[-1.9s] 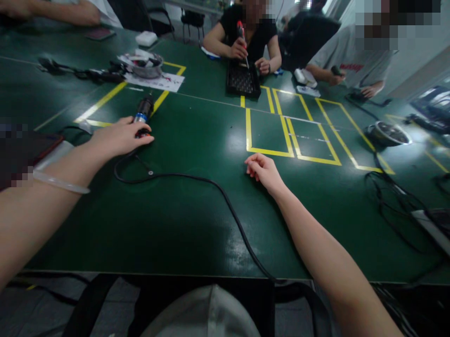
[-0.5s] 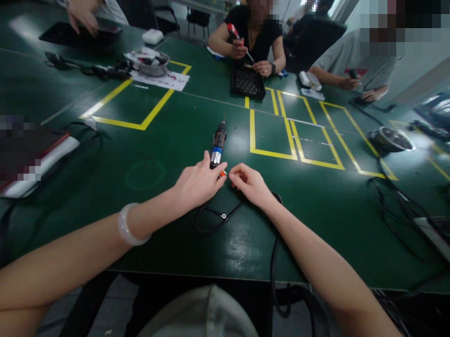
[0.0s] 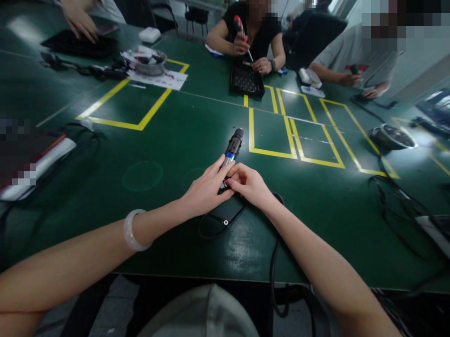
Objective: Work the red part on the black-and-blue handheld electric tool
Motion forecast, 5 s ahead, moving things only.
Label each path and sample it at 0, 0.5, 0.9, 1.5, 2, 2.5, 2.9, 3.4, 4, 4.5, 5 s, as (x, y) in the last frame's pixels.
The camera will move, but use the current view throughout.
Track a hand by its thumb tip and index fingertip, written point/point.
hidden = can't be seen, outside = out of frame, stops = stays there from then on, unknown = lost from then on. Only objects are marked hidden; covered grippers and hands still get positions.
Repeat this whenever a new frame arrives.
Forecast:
left hand: (232, 190)/(234, 162) (224, 190)/(232, 166) (223, 190)/(232, 166) (224, 182)/(230, 177) (225, 183)/(226, 181) (226, 180)/(223, 182) (226, 180)/(224, 183) (225, 180)/(224, 183) (221, 181)/(230, 167) stops
right hand: (227, 182)/(230, 179) (228, 185)/(232, 182) (236, 188)/(236, 182) (238, 186)/(236, 181) (232, 185)/(234, 181) (233, 184)/(234, 180) (232, 184)/(232, 179) (231, 183)/(233, 177) (231, 188)/(237, 183) stops

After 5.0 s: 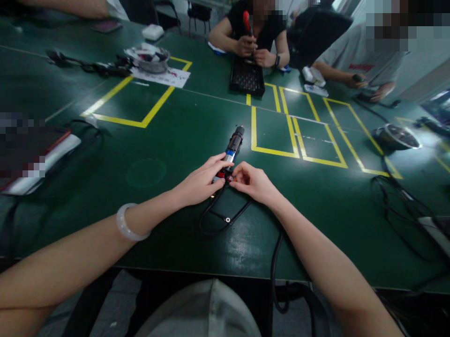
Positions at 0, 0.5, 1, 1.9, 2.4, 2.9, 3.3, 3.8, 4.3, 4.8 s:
black-and-blue corded electric screwdriver: (230, 156) (229, 156) (229, 156) (156, 118) (123, 103) (132, 109) (193, 137) (232, 152) stops
left hand: (223, 180)/(233, 166) (228, 181)/(233, 167) (234, 182)/(234, 172) (165, 137)/(164, 130) (147, 121)/(135, 113) (152, 119)/(146, 119) (207, 152)/(204, 143) (240, 177)/(241, 161) (238, 173)/(239, 157) (226, 157)/(233, 150)
right hand: (231, 185)/(236, 179) (235, 184)/(234, 179) (242, 179)/(235, 179) (254, 163)/(250, 164) (252, 166)/(248, 166) (250, 166)/(246, 166) (243, 167)/(239, 167) (235, 174)/(241, 172) (248, 168)/(246, 167) (241, 170)/(242, 170)

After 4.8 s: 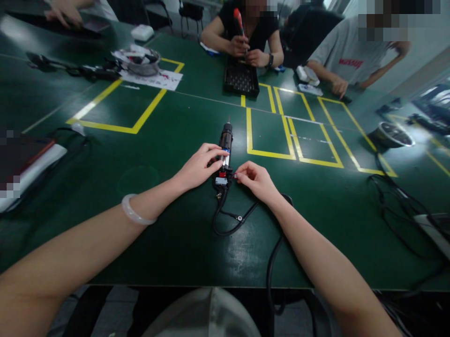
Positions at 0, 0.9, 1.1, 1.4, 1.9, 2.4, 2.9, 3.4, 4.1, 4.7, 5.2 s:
left hand: (221, 163)/(228, 155) (230, 175)/(231, 173) (230, 175)/(232, 172) (231, 177)/(232, 174) (232, 175)/(231, 174) (230, 173)/(232, 174) (228, 170)/(233, 174) (228, 171)/(235, 171) (226, 169)/(232, 157) (232, 175)/(234, 158) (228, 180)/(229, 169)
right hand: (237, 176)/(238, 176) (234, 176)/(236, 175) (235, 174)/(239, 173) (234, 174)/(239, 173) (233, 178)/(239, 173) (233, 179)/(237, 176) (233, 180)/(237, 174) (231, 180)/(235, 177) (234, 178)/(231, 176) (235, 176)/(235, 180) (234, 175)/(229, 182)

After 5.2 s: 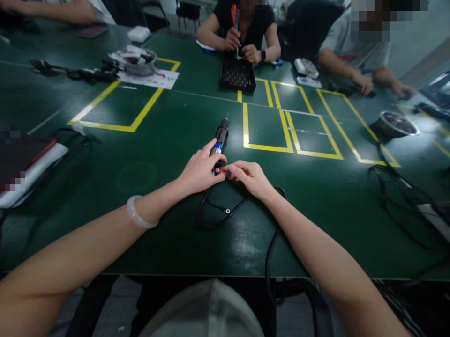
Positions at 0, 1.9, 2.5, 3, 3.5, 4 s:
black-and-blue corded electric screwdriver: (218, 149) hidden (209, 146) (228, 150) (223, 149) (223, 148)
right hand: (228, 167)/(224, 175) (237, 162)/(236, 170) (229, 166)/(228, 167) (231, 170)/(234, 167) (234, 169)/(232, 167) (230, 174)/(230, 169)

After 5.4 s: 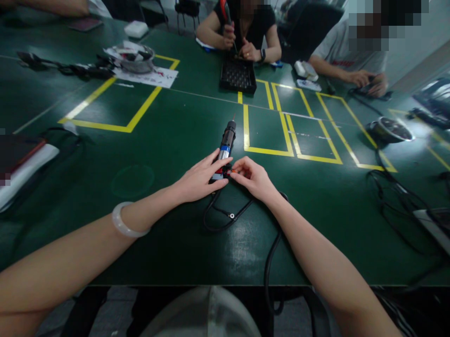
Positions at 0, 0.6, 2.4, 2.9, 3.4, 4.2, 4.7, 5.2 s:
black-and-blue corded electric screwdriver: (224, 153) (225, 152) (194, 142) hidden hidden (140, 123) (215, 152) (222, 155)
left hand: (227, 180)/(230, 160) (227, 181)/(230, 159) (203, 163)/(199, 155) unknown
right hand: (231, 175)/(235, 172) (230, 176)/(234, 174) (248, 166)/(243, 161) (246, 164)/(241, 164) (244, 166)/(239, 167) (241, 168)/(235, 168) (233, 172)/(230, 172) (231, 175)/(232, 172)

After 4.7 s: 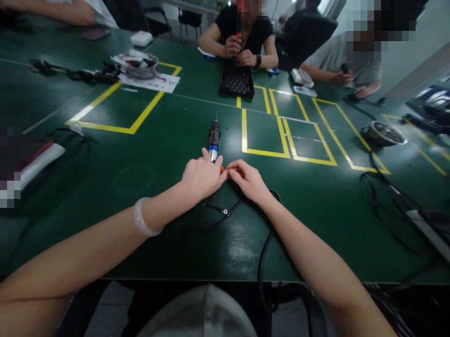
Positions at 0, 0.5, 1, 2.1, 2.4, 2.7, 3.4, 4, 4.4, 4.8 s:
black-and-blue corded electric screwdriver: (213, 153) (220, 155) stops
left hand: (227, 170)/(219, 160) (229, 179)/(226, 157) (220, 185)/(226, 162) unknown
right hand: (230, 172)/(227, 172) (228, 175)/(229, 172) (231, 169)/(230, 169) (233, 173)/(236, 173) stops

